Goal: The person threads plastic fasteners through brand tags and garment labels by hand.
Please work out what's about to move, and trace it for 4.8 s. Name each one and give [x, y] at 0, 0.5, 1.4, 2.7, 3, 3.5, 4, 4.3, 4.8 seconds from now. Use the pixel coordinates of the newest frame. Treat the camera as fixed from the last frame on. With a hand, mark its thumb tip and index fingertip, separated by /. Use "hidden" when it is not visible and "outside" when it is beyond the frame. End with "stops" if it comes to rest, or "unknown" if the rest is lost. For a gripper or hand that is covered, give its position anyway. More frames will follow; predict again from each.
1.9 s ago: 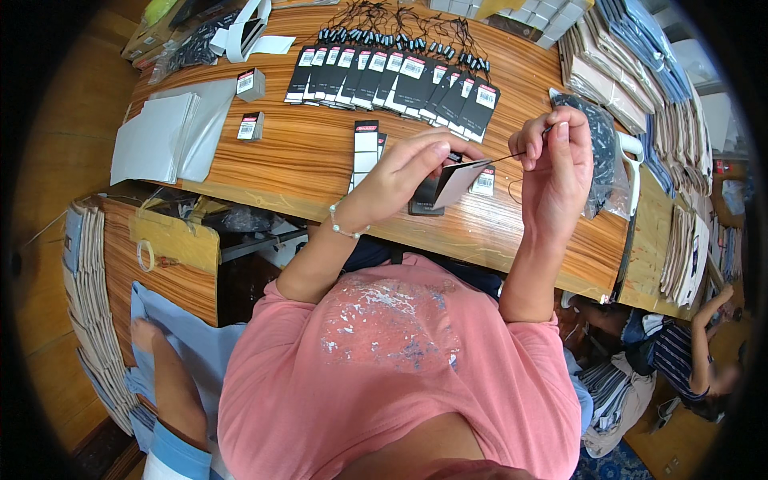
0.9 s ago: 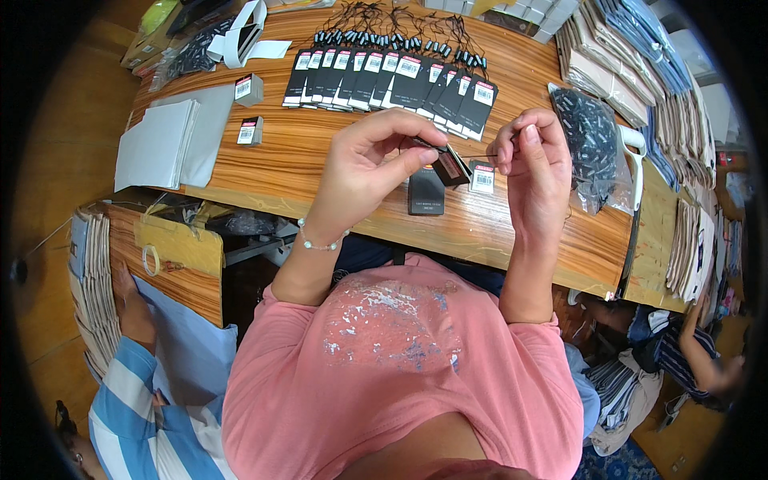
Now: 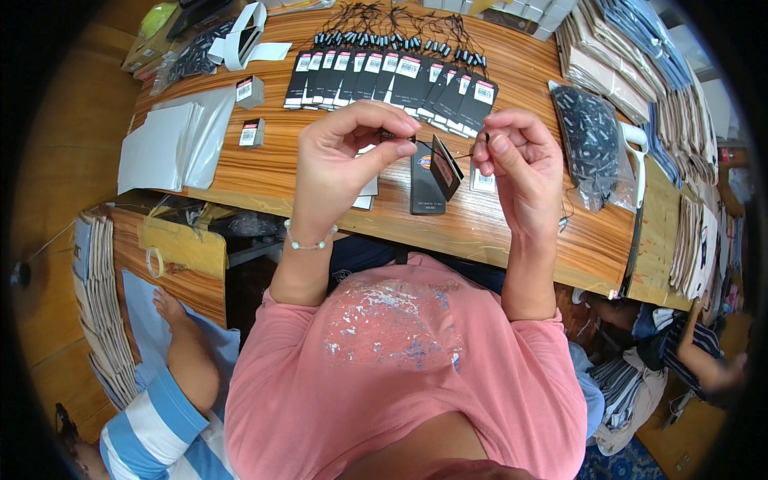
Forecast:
black hang tag set with cord: [445, 168] [438, 159] [436, 192] [447, 190] [444, 204] [452, 188] [445, 182] [435, 200] [438, 198]
left hand: [407, 149]/[409, 132] [412, 148]/[408, 119] [423, 170]/[420, 157] [433, 191]/[429, 174] [435, 191]/[430, 177] [424, 182]/[421, 163] [430, 182]/[427, 161] stops
right hand: [497, 134]/[484, 118] [489, 137]/[480, 113] [448, 171]/[453, 162] [457, 195]/[469, 176] [459, 193]/[470, 179] [461, 185]/[463, 172] [455, 183]/[456, 174] [453, 178]/[456, 172] [455, 174]/[456, 169]

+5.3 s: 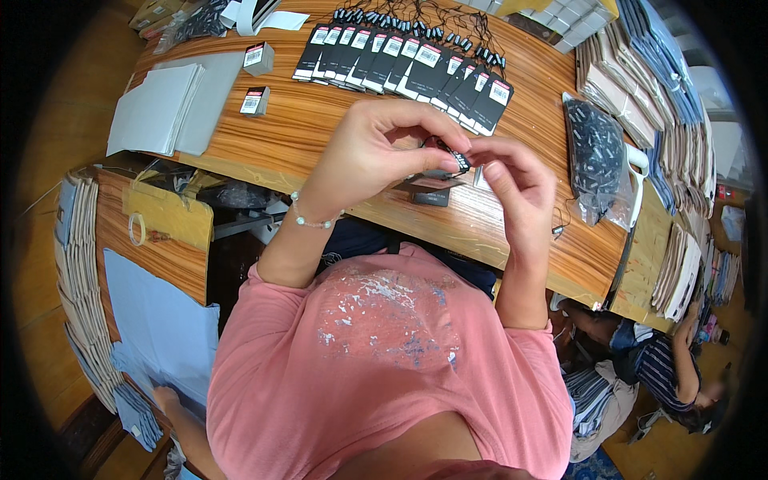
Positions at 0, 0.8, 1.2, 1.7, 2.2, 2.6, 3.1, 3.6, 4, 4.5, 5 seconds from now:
black hang tag set with cord: [440, 170] [432, 120] [432, 75] stops
black Dickies brand tag: [431, 192] [431, 192] [431, 192] [431, 192] [431, 192] [431, 192] [448, 161] [451, 167] [473, 186] [467, 153] [479, 162]
small barcode label: [482, 179] [482, 179] [482, 179] [482, 179] [482, 179] [482, 179] [492, 175] [469, 184] [453, 181] [416, 141] [425, 151]
left hand: [449, 169]/[459, 148] [455, 96]/[463, 85] [449, 55]/[451, 45] [445, 61]/[442, 45] [442, 58]/[437, 41] [425, 136]/[421, 109] [431, 162]/[429, 127] [434, 149]/[434, 141] [448, 170]/[447, 158] [411, 132]/[407, 117] [419, 139]/[417, 123]
right hand: [479, 166]/[470, 150] [529, 56]/[513, 52] [501, 9]/[489, 8] [488, 22]/[479, 23] [468, 13]/[462, 12] [490, 69]/[487, 59] [493, 176]/[499, 160] [481, 178]/[481, 161] [472, 175]/[483, 159] [586, 225]/[586, 220] [536, 225]/[542, 209]

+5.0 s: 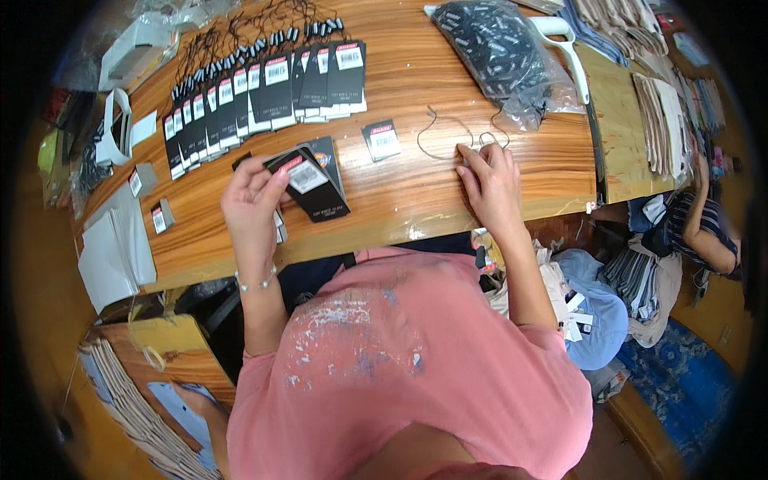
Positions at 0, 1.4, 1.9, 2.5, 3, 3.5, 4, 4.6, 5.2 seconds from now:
black Dickies brand tag: [311, 186] [211, 204] [214, 211] [214, 207] [210, 207] [209, 207] [209, 209] [210, 209] [202, 231]
small barcode label: [302, 174] [196, 193] [201, 201] [200, 196] [196, 197] [195, 197] [195, 199] [196, 200] hidden
thin black cord: [442, 136] [657, 186] hidden hidden hidden hidden hidden [693, 211] [417, 105]
left hand: [281, 175]/[272, 160] [184, 200]/[182, 185] [189, 207]/[188, 191] [189, 203]/[189, 190] [186, 204]/[186, 191] [185, 205]/[183, 190] [185, 208]/[184, 192] [185, 208]/[185, 191] [182, 224]/[179, 210]

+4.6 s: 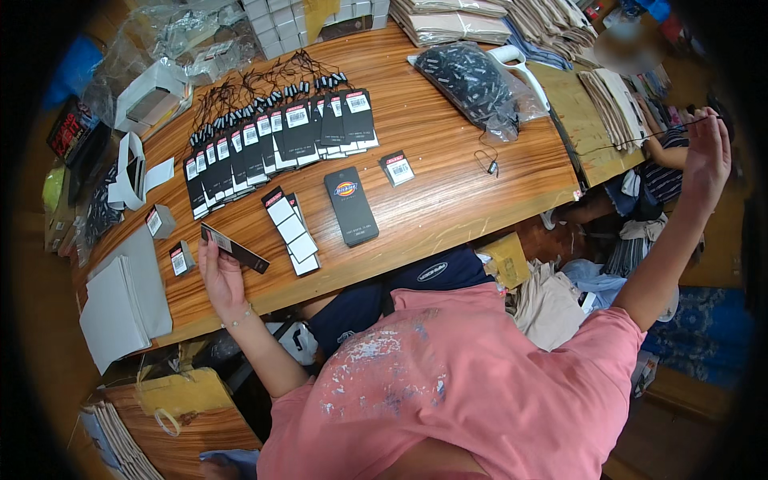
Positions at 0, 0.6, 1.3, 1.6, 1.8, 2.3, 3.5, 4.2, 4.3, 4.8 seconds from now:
black Dickies brand tag: [235, 248] [225, 274] [211, 262] [213, 258] [213, 261] [213, 266] [312, 230] [399, 169] stops
small barcode label: [220, 240] hidden hidden hidden hidden hidden [299, 221] [399, 167] [400, 166] [397, 172]
black cord fastener with plastic seal: [492, 166] [492, 166] [492, 166] [492, 166] [492, 166] [472, 155] [499, 141] [447, 174] [427, 177] [409, 211]
thin black cord: [648, 137] [417, 122] [416, 113] stops
left hand: [209, 247]/[208, 231] [204, 266]/[200, 252] [194, 259]/[190, 244] [196, 255]/[193, 242] [196, 259]/[193, 246] [195, 262]/[192, 248] [271, 220]/[260, 202] [389, 170]/[378, 152] [390, 172]/[381, 153] [394, 180]/[388, 164]
right hand: [711, 126]/[708, 107] [418, 77]/[418, 79] [520, 164]/[518, 161] [514, 158]/[506, 151] [512, 165]/[503, 158] [482, 161]/[486, 160] [546, 104]/[548, 90] [452, 179]/[454, 171] [432, 177]/[435, 170] [415, 170]/[419, 167]

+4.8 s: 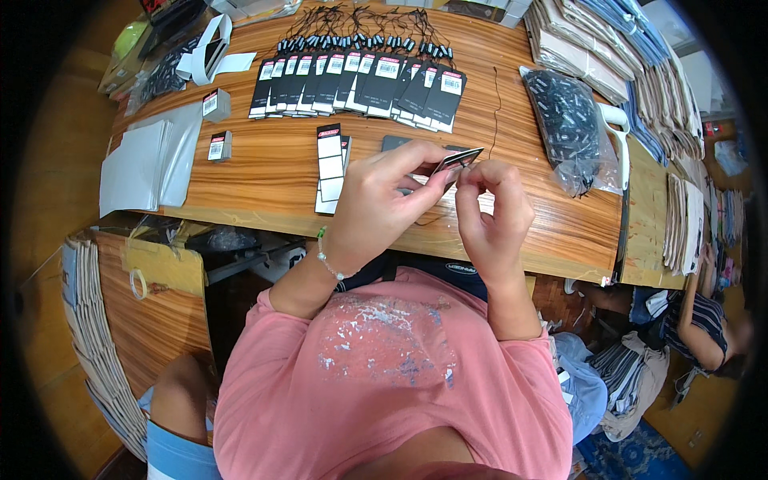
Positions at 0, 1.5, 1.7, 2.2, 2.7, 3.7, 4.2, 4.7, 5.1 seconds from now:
black Dickies brand tag: [454, 163] [453, 165] [457, 170] [410, 138] [421, 131] [451, 176] [452, 213] [432, 211] [432, 214]
long white strip label: [330, 162] [330, 162] [330, 162] [330, 162] [330, 162] [330, 162] [330, 162] [329, 164] [438, 166]
black cord fastener with plastic seal: [444, 211] [423, 220] [423, 219] [423, 217] [446, 215] [500, 211] [447, 219] [433, 220] [439, 225]
left hand: [447, 175]/[449, 156] [448, 176]/[448, 161] [448, 183]/[449, 170] [439, 187]/[449, 175] [440, 201]/[453, 195] [438, 223]/[446, 220] [387, 166]/[379, 130] [331, 141]/[328, 120] [429, 173]/[429, 156]
right hand: [472, 176]/[477, 176] [470, 175]/[477, 172] [469, 175]/[477, 171] [474, 170]/[462, 152] [463, 173]/[462, 176] [570, 218]/[586, 182] [506, 191]/[509, 167] [493, 196]/[498, 172] [456, 180]/[467, 178]

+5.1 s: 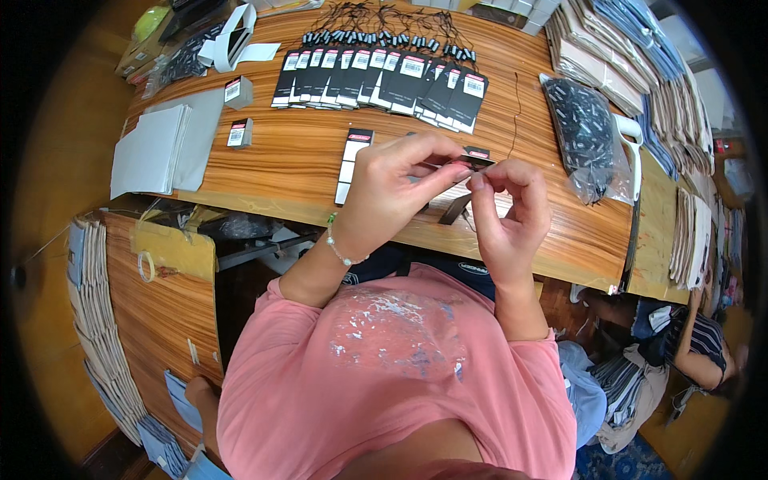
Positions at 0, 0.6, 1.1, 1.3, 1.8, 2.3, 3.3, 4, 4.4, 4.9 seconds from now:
black Dickies brand tag: [455, 210] hidden hidden hidden [444, 235] [443, 236] [441, 240] [468, 237] [490, 277] [475, 285]
long white strip label: [462, 164] [482, 176] [503, 179] [498, 183] [419, 133] [429, 165] [512, 275] [474, 259] hidden hidden
black cord fastener with plastic seal: [469, 217] [473, 223] [468, 221] [469, 224] [492, 193] [511, 184] [499, 201] [489, 214] [487, 226] [483, 244]
left hand: [453, 170]/[455, 154] [467, 183]/[469, 168] [484, 202]/[489, 184] [477, 196]/[485, 181] [465, 207]/[483, 198] [449, 199]/[457, 191] [446, 213]/[439, 201] [334, 176]/[406, 145] [442, 284]/[452, 165] [437, 254]/[465, 252]
right hand: [478, 179]/[490, 178] [492, 185]/[502, 183] [507, 182]/[523, 167] [502, 186]/[506, 160] [502, 188]/[496, 183] [560, 173]/[562, 171] [598, 174]/[586, 163] [611, 231]/[602, 215] [542, 231]/[535, 221] [551, 197]/[546, 191]

